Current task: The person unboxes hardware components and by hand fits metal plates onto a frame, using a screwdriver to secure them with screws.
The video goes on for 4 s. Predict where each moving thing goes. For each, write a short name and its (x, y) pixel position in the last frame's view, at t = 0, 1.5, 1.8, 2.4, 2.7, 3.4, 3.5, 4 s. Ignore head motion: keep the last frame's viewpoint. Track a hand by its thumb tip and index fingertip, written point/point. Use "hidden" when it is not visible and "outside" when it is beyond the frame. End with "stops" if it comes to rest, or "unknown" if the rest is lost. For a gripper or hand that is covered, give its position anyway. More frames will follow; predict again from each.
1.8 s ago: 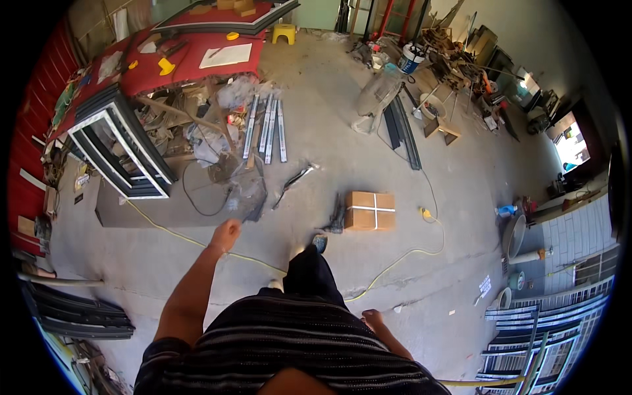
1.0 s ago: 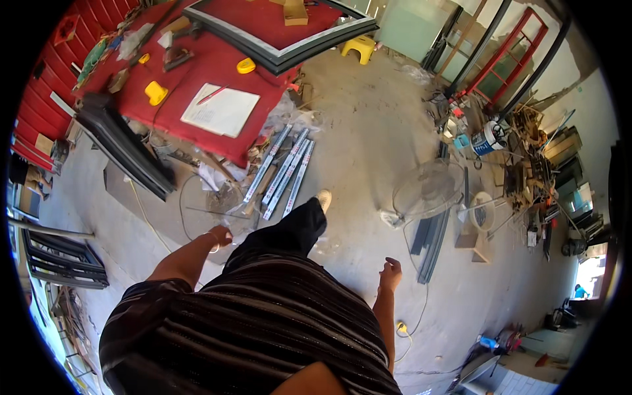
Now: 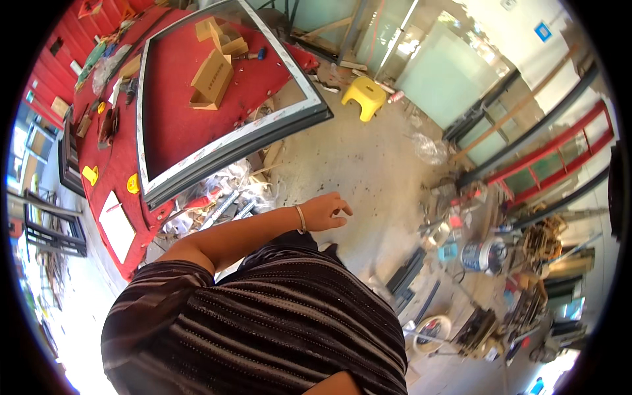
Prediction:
brown cardboard box with printed lid: (205, 29) (205, 29) (205, 29) (205, 29) (205, 29) (219, 25) stops
left hand: (339, 219)/(344, 211) (352, 27)/(346, 26) (308, 4)/(303, 4) (253, 3)/(248, 4) (241, 1)/(235, 3) (229, 21)/(213, 22) (228, 25)/(209, 24) (230, 27)/(208, 27)
right hand: (380, 315)/(380, 312) (390, 38)/(390, 41) (326, 14)/(323, 16) outside (214, 8)/(205, 9) (228, 16)/(208, 18) (223, 16)/(209, 18) (217, 19)/(211, 22)

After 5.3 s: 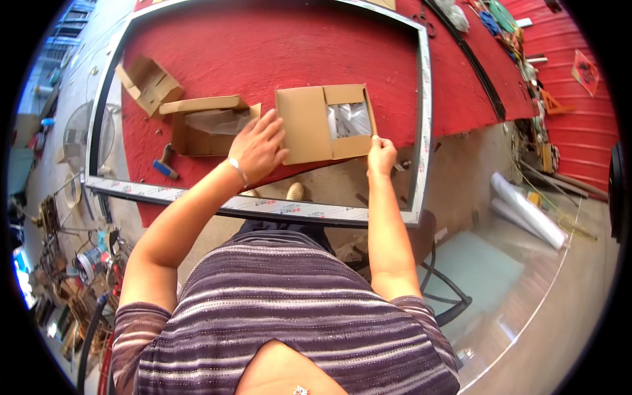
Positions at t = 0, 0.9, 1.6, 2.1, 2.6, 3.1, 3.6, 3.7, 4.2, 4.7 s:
white wrapping sleeve: (357, 119) (357, 119) (347, 130) (347, 129) (347, 129) (344, 129) (352, 138) (354, 146) (327, 179) (288, 202)
left hand: (283, 150)/(283, 126) (297, 153)/(308, 120) (297, 153)/(302, 133) (313, 126)/(307, 121) (306, 121)/(305, 120) (305, 149)/(304, 140) (305, 150)/(304, 140) (306, 150)/(305, 140) (299, 137)/(301, 126) (224, 157)/(225, 161)
right hand: (375, 133)/(373, 139) (328, 160)/(339, 142) (328, 141)/(329, 147) (333, 141)/(333, 146) (332, 133)/(327, 140) (337, 132)/(336, 136) (351, 136)/(348, 138) (356, 148)/(351, 149) (344, 186)/(332, 180) (323, 185)/(314, 180)

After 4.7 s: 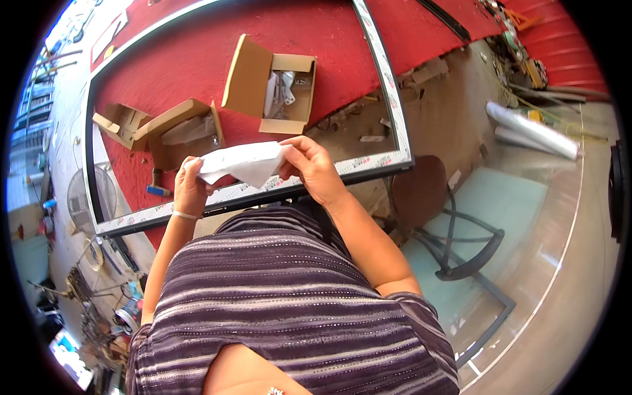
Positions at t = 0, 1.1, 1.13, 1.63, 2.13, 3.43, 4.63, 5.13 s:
white wrapping sleeve: (245, 163) (220, 181) (220, 181) (238, 177) (242, 174) (237, 173) (238, 161) (238, 177)
flat silver metal plate: (287, 89) (287, 89) (287, 89) (287, 89) hidden (301, 65) (295, 76) (295, 76)
left hand: (198, 156)/(201, 160) (182, 182)/(188, 183) (183, 182)/(189, 183) (198, 175)/(201, 181) (199, 175)/(203, 180) (195, 181)/(199, 184) (196, 170)/(203, 179) (198, 184)/(204, 188)
right hand: (289, 145)/(281, 145) (297, 45)/(305, 53) (296, 45)/(305, 54) (282, 73)/(295, 75) (279, 87)/(297, 70) (321, 65)/(319, 55) (272, 143)/(274, 134) (270, 159)/(271, 149)

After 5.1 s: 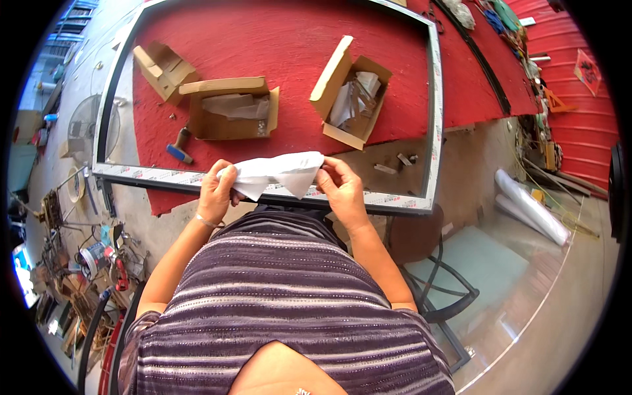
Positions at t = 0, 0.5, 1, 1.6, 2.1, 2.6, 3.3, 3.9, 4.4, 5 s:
white wrapping sleeve: (278, 174) (293, 186) (315, 183) (353, 208) (353, 208) (353, 208) hidden hidden hidden hidden
black window handle: hidden (338, 191) (367, 203) (410, 198) (403, 195) (376, 164) (299, 170) (268, 154) (252, 139) (303, 134)
small silver metal fork piece: hidden hidden hidden hidden hidden (335, 121) hidden hidden hidden (235, 165)
left hand: (232, 166)/(236, 172) (245, 159)/(253, 164) (266, 140)/(267, 148) (310, 132)/(312, 124) (327, 114)/(322, 110) (333, 114)/(327, 116) (274, 172)/(276, 149) (259, 163)/(255, 151) (242, 142)/(241, 159) (228, 145)/(254, 149)
right hand: (319, 169)/(320, 159) (323, 193)/(324, 186) (352, 206)/(358, 193) (426, 207)/(425, 203) (421, 200)/(417, 194) (406, 157)/(394, 154) (326, 139)/(296, 144) (279, 159)/(263, 154) (253, 155)/(262, 152) (311, 134)/(290, 147)

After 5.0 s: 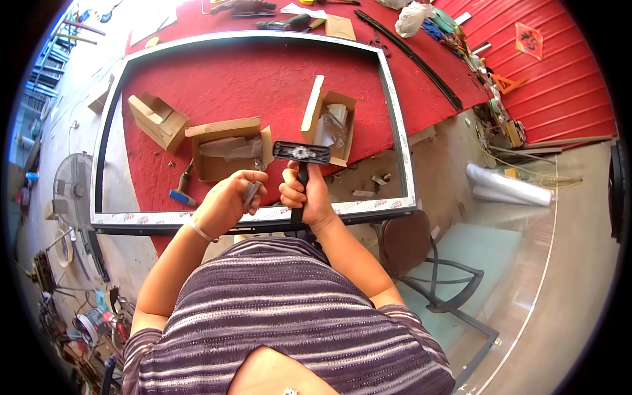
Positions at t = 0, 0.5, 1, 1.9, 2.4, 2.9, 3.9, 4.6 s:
black window handle: (301, 159) (286, 175) (278, 179) (271, 185) (271, 189) (279, 195) (269, 189) (281, 192)
small silver metal fork piece: (251, 192) (248, 183) (242, 184) (264, 179) (265, 183) (278, 188) (268, 182) (260, 177)
left hand: (244, 175)/(264, 177) (244, 186)/(245, 178) (243, 190)/(240, 174) (252, 188)/(257, 177) (251, 190)/(257, 179) (259, 203)/(255, 184) (251, 196)/(247, 172) (253, 180)/(254, 174)
right hand: (307, 158)/(293, 170) (298, 166)/(279, 182) (289, 171)/(272, 188) (280, 177)/(261, 194) (280, 180)/(261, 199) (289, 178)/(280, 213) (277, 179)/(262, 202) (292, 185)/(277, 202)

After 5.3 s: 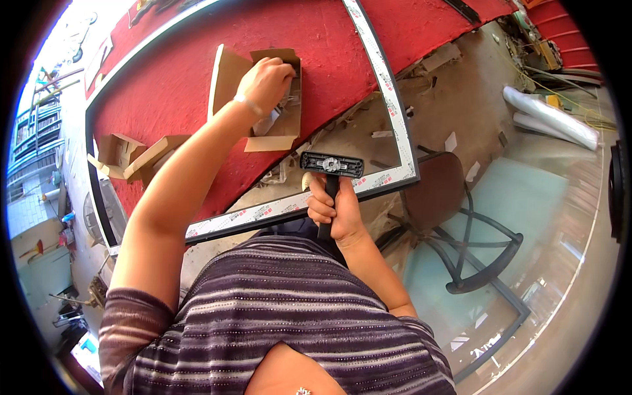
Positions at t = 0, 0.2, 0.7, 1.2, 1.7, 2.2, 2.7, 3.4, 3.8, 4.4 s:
black window handle: (332, 171) (335, 166) (327, 157) (225, 192) (187, 222) (192, 228) (191, 240) (200, 231) (192, 235) (188, 240)
small silver metal fork piece: hidden hidden (268, 95) (175, 195) (169, 232) (172, 237) (189, 235) (176, 243) (188, 229) (186, 235)
left hand: (287, 79)/(288, 75) (285, 75)/(286, 73) (263, 103)/(272, 83) (179, 207)/(179, 182) (167, 236)/(159, 232) (174, 243)/(161, 236) (184, 253)/(158, 230) (173, 246)/(165, 246) (182, 249)/(158, 229) (184, 245)/(164, 232)
right hand: (338, 164)/(316, 176) (343, 159)/(323, 171) (337, 149)/(311, 163) (235, 176)/(230, 210) (193, 208)/(183, 235) (194, 210)/(202, 249) (195, 215)/(211, 252) (200, 212)/(211, 250) (204, 206)/(205, 246) (193, 222)/(202, 255)

